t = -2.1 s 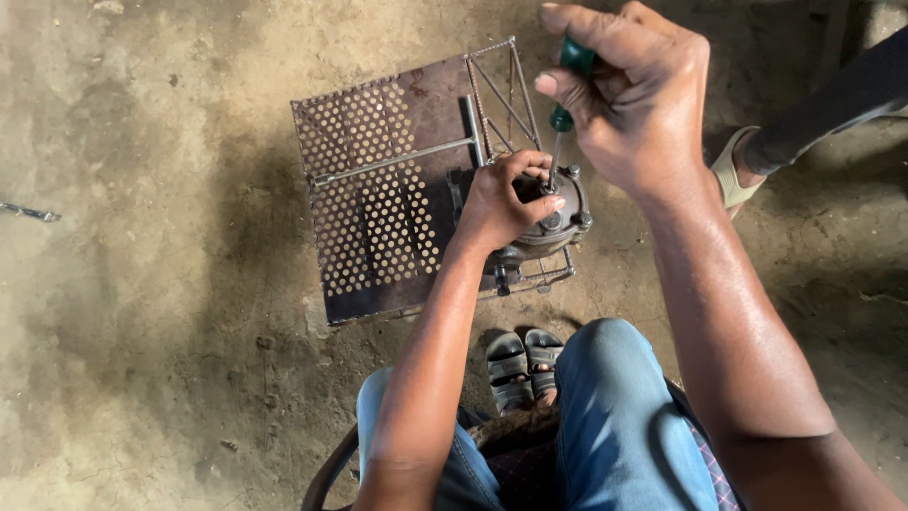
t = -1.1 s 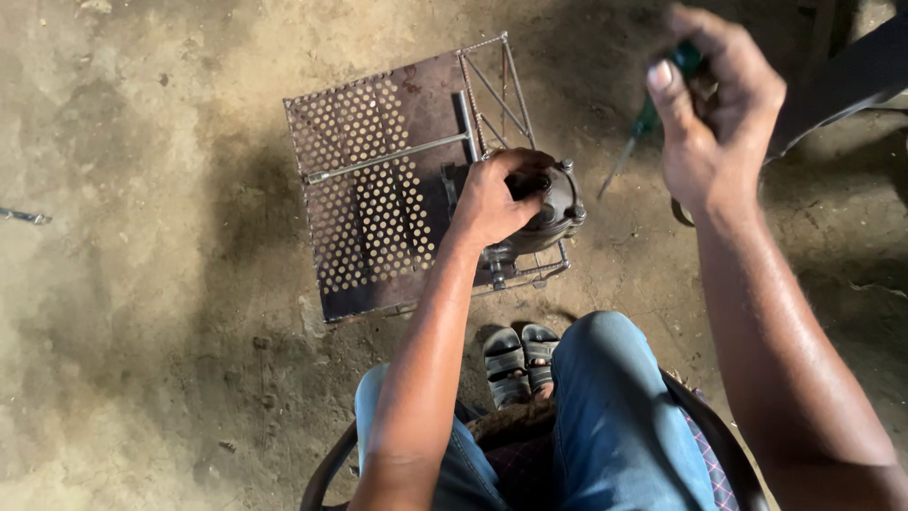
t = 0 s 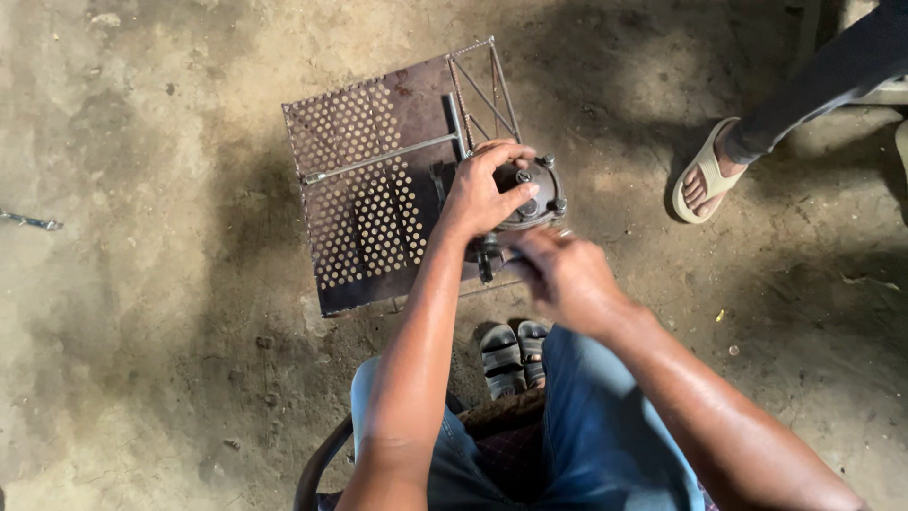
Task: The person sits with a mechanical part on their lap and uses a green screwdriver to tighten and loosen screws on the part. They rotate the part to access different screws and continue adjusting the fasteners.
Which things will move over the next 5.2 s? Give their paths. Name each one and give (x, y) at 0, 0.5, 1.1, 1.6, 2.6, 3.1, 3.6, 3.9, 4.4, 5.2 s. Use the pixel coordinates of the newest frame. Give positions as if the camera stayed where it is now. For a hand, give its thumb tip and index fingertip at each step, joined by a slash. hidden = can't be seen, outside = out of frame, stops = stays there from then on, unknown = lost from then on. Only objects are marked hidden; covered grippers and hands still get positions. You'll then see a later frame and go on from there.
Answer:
green-handled screwdriver: (522, 265) (542, 258) (535, 265) (537, 267) (533, 265) (534, 262) (535, 266) (538, 261) (576, 235) (569, 113)
left hand: (530, 190)/(530, 155) (524, 192)/(527, 159) (520, 193)/(529, 160) (526, 184)/(523, 149) (474, 257)/(486, 268) (478, 262)/(487, 281) (492, 242)/(476, 246) (529, 185)/(530, 161) (533, 196)/(528, 159) (539, 186)/(507, 171)
right hand: (515, 268)/(503, 241) (545, 268)/(533, 245) (542, 285)/(528, 266) (544, 285)/(528, 266) (543, 281)/(528, 263) (543, 281)/(529, 263) (543, 281)/(526, 263) (545, 279)/(528, 261) (575, 247)/(561, 228) (586, 77)/(590, 43)

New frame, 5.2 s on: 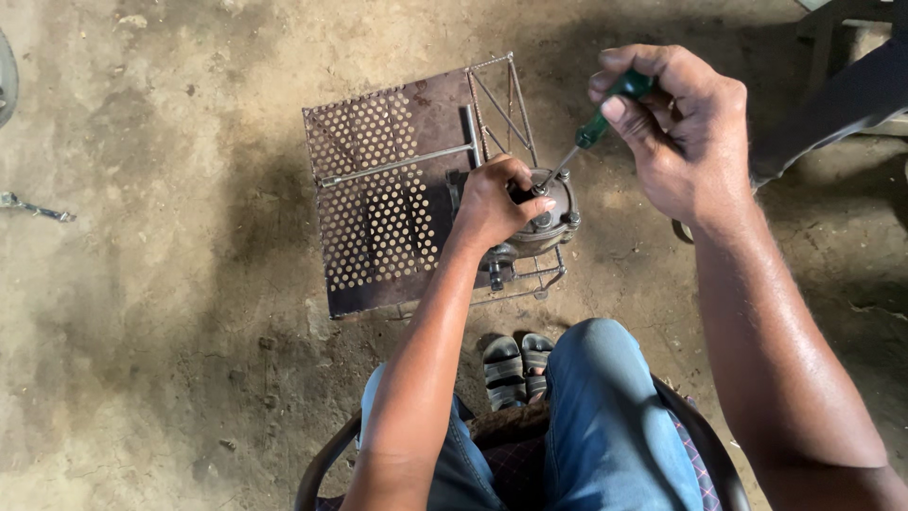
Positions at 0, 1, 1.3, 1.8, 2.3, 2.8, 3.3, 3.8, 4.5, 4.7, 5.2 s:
green-handled screwdriver: (590, 133) (550, 126) (561, 121) (571, 121) (551, 112) (563, 124) (572, 127) (543, 118) (554, 110) (558, 117) (550, 120)
right hand: (608, 100)/(614, 67) (531, 83)/(533, 52) (554, 71)/(559, 47) (572, 56)/(565, 55) (559, 38)/(534, 55) (574, 62)/(548, 69) (592, 57)/(572, 71) (536, 49)/(526, 40) (545, 49)/(552, 29) (538, 70)/(561, 41) (533, 83)/(547, 50)

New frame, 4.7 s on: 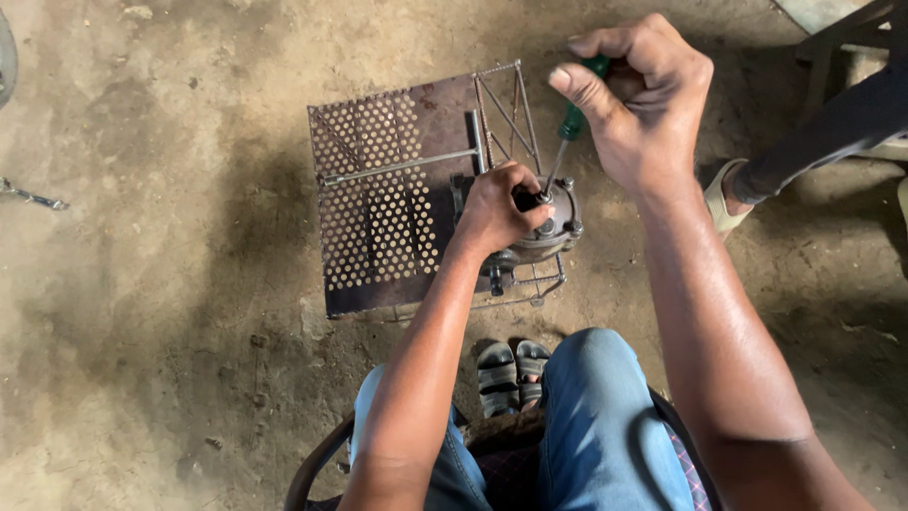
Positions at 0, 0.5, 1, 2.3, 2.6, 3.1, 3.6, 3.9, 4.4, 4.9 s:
left hand: (547, 210)/(530, 193) (547, 209)/(530, 194) (547, 209)/(530, 194) (545, 210)/(528, 199) (545, 211)/(529, 197) (545, 211)/(531, 199) (557, 214)/(541, 192) (552, 211)/(535, 187) (560, 213)/(543, 189) (533, 191)/(523, 182)
right hand: (553, 80)/(577, 54) (548, 93)/(563, 61) (568, 81)/(579, 57) (564, 90)/(579, 57) (577, 70)/(587, 54) (572, 80)/(582, 58) (550, 90)/(563, 70) (549, 89)/(560, 67) (548, 89)/(562, 65) (580, 80)/(596, 46)

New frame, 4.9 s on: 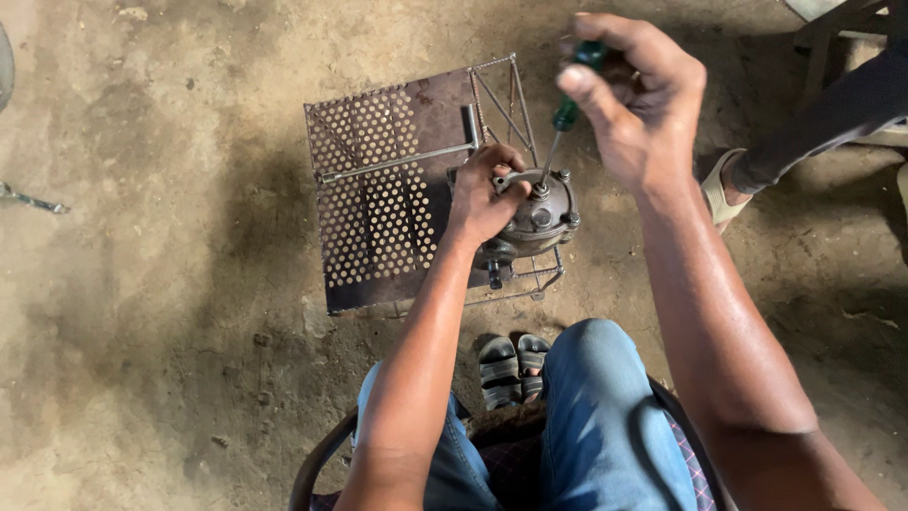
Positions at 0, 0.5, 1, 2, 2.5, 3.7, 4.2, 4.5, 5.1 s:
green-handled screwdriver: (565, 116) (641, 168) (594, 217) (601, 218) (606, 221) (606, 217) (605, 219) (602, 218) (606, 184)
left hand: (526, 183)/(516, 175) (513, 208)/(497, 204) (512, 200)/(492, 211) (518, 202)/(496, 208) (502, 219)/(505, 211) (514, 222)/(490, 214) (509, 223)/(495, 212) (508, 225)/(503, 213) (518, 217)/(502, 200)
right hand: (567, 68)/(582, 34) (611, 156)/(609, 148) (555, 213)/(573, 201) (560, 213)/(572, 199) (560, 215)/(565, 201) (561, 221)/(567, 193) (567, 224)/(567, 205) (569, 223)/(568, 211) (602, 194)/(595, 186)

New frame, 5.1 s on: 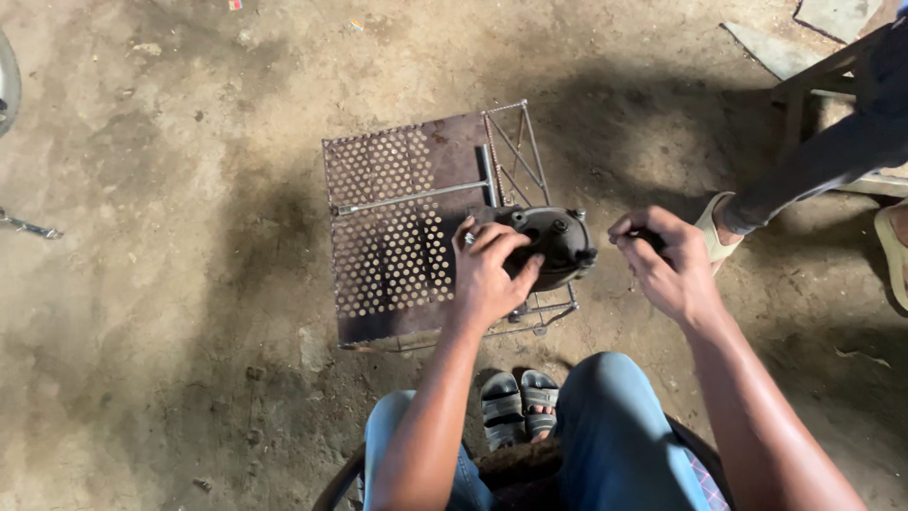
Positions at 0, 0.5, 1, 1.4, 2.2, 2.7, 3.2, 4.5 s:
green-handled screwdriver: (645, 238) (467, 216) (440, 246) (430, 248) stops
left hand: (541, 261)/(524, 245) (481, 243)/(464, 234) (436, 270)/(428, 247) (440, 251)/(425, 235) (546, 271)/(527, 264) stops
right hand: (622, 242)/(615, 234) (609, 236)/(623, 216) (589, 264)/(602, 248) (590, 273)/(593, 253) (584, 221)/(600, 215) (586, 219)/(591, 212) stops

